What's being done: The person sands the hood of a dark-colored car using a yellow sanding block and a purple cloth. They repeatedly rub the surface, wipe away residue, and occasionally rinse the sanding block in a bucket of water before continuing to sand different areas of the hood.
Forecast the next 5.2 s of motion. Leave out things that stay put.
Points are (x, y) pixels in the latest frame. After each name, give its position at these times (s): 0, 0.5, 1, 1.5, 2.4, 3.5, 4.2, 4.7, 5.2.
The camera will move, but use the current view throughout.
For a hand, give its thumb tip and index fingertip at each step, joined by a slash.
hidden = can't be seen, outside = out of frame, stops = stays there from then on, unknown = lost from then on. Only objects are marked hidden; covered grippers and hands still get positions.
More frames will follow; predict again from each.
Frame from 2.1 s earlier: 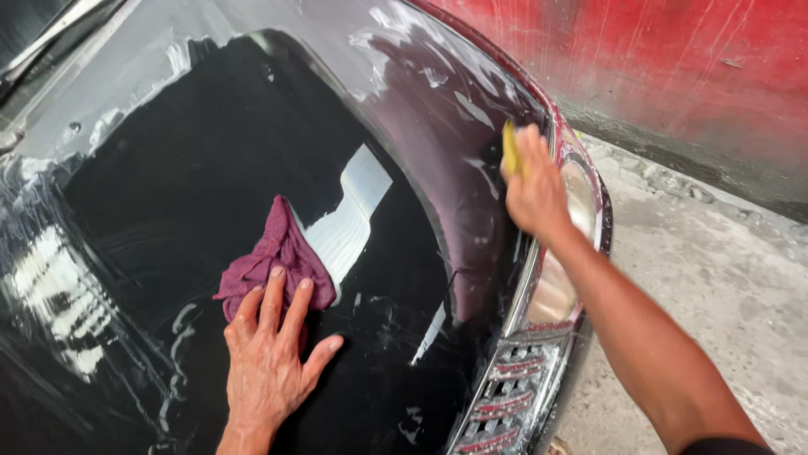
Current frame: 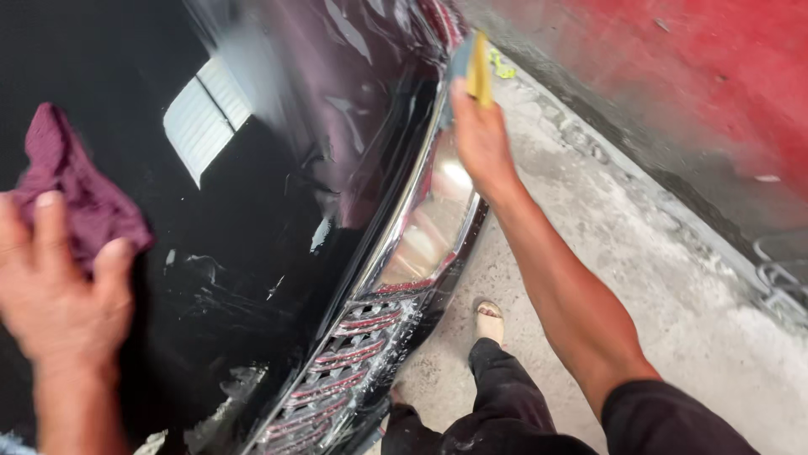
purple cloth: (76, 196) (385, 167) (111, 419) outside outside stops
yellow sanding block with gray sandpaper: (470, 73) (434, 107) (386, 162) (353, 234) (425, 233) (266, 320) (256, 335) (208, 427) outside
left hand: (159, 236)/(86, 197) (391, 225)/(365, 186) outside outside (182, 379)/(78, 376) (348, 302)/(251, 337) (265, 311)/(229, 369) (196, 426)/outside outside
right hand: (458, 91)/(450, 111) (450, 112)/(431, 108) (398, 171)/(384, 135) (355, 253)/(342, 186) (430, 233)/(420, 197) (282, 317)/(293, 311) (126, 332)/(56, 334) (143, 332)/(72, 327) (148, 330)/(76, 324)

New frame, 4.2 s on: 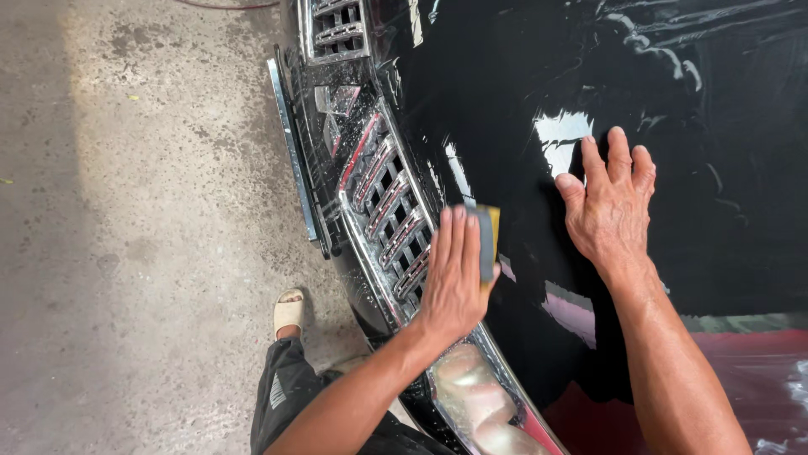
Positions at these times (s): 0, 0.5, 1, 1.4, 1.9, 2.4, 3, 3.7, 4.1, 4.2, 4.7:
yellow sanding block with gray sandpaper: (480, 245) (432, 169) (406, 93) (393, 43) (402, 30) (561, 53) (641, 79) (707, 154) (540, 280) (542, 287) (798, 343)
left hand: (493, 262)/(468, 212) (440, 163)/(413, 127) (410, 104)/(393, 76) (395, 67)/(383, 47) (406, 57)/(398, 26) (555, 86)/(568, 42) (624, 102)/(654, 80) (672, 175)/(706, 165) (539, 286)/(577, 284) (533, 302)/(574, 304) (752, 351)/outside
right hand: (552, 179)/(581, 140) (545, 188)/(578, 150) (544, 192)/(578, 153) (544, 196)/(581, 158) (542, 198)/(580, 153) (533, 196)/(575, 154) (540, 188)/(581, 154) (710, 379)/(765, 387) (722, 423)/(781, 437) (714, 421)/(768, 431) (714, 421)/(744, 415)

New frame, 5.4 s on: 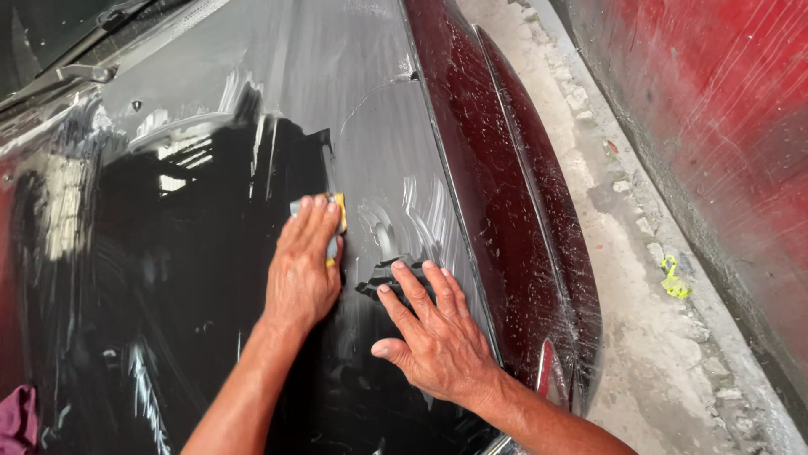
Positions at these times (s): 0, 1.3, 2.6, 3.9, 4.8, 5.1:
yellow sanding block with gray sandpaper: (323, 225) (341, 135) (356, 133) (382, 172) (392, 148) (387, 93)
left hand: (334, 229)/(331, 195) (357, 157)/(355, 125) (362, 151)/(368, 121) (382, 188)/(395, 146) (401, 171)/(408, 135) (396, 116)/(400, 92)

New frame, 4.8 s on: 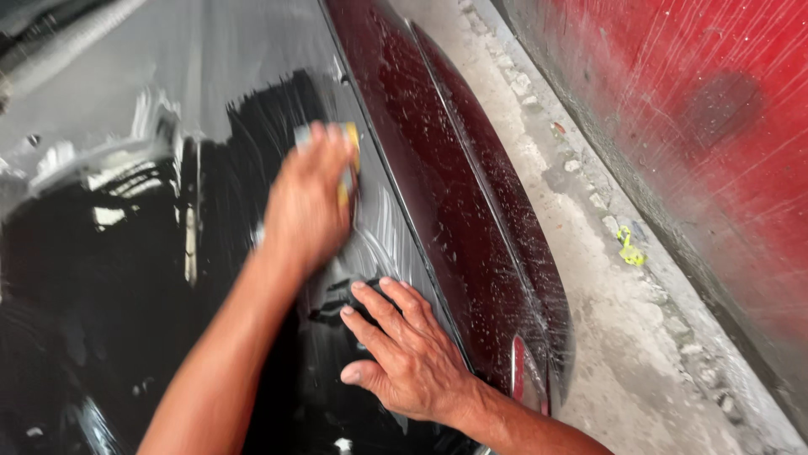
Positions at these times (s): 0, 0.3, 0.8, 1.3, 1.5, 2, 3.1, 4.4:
yellow sanding block with gray sandpaper: (333, 155) (321, 97) (334, 117) (337, 105) (349, 169) (347, 165) (279, 168) (320, 341)
left hand: (347, 178)/(348, 140) (334, 120)/(335, 94) (339, 144)/(336, 109) (336, 131)/(341, 104) (343, 187)/(343, 151) (339, 188)/(337, 151) (285, 193)/(277, 166) (314, 350)/(307, 304)
right hand: (344, 377)/(349, 314) (348, 373)/(353, 312) (347, 377)/(353, 313) (348, 376)/(353, 313) (346, 376)/(352, 313) (348, 372)/(355, 311) (353, 360)/(359, 305) (357, 357)/(360, 302)

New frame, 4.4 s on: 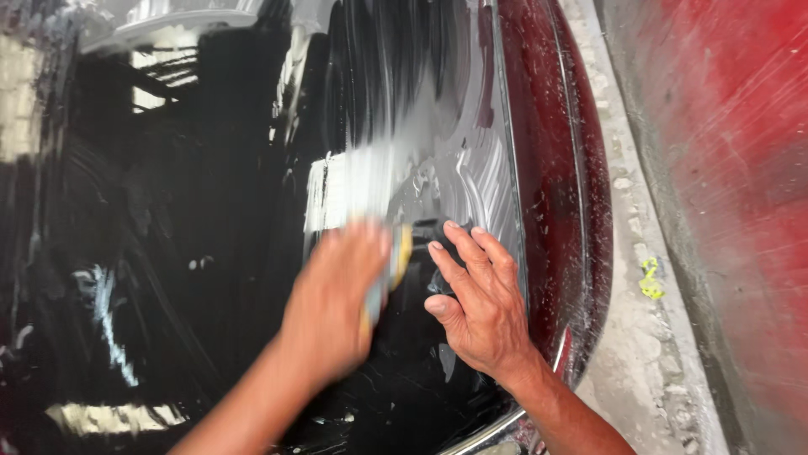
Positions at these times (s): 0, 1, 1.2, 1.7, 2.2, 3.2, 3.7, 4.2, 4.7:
yellow sanding block with gray sandpaper: (385, 272) (426, 264) (435, 325) (449, 283) (395, 165) (235, 115) (217, 228) (190, 316) (189, 28)
left hand: (375, 280)/(383, 233) (397, 300)/(428, 249) (419, 363)/(434, 313) (430, 326)/(437, 270) (423, 209)/(386, 158) (241, 151)/(228, 114) (212, 258)/(207, 222) (190, 324)/(184, 286) (198, 45)/(195, 40)
right hand: (426, 297)/(435, 246) (469, 299)/(458, 243) (476, 301)/(459, 242) (476, 298)/(458, 242) (468, 289)/(457, 241) (450, 271)/(451, 224) (436, 229)/(449, 169) (453, 221)/(462, 160) (455, 226)/(469, 168)

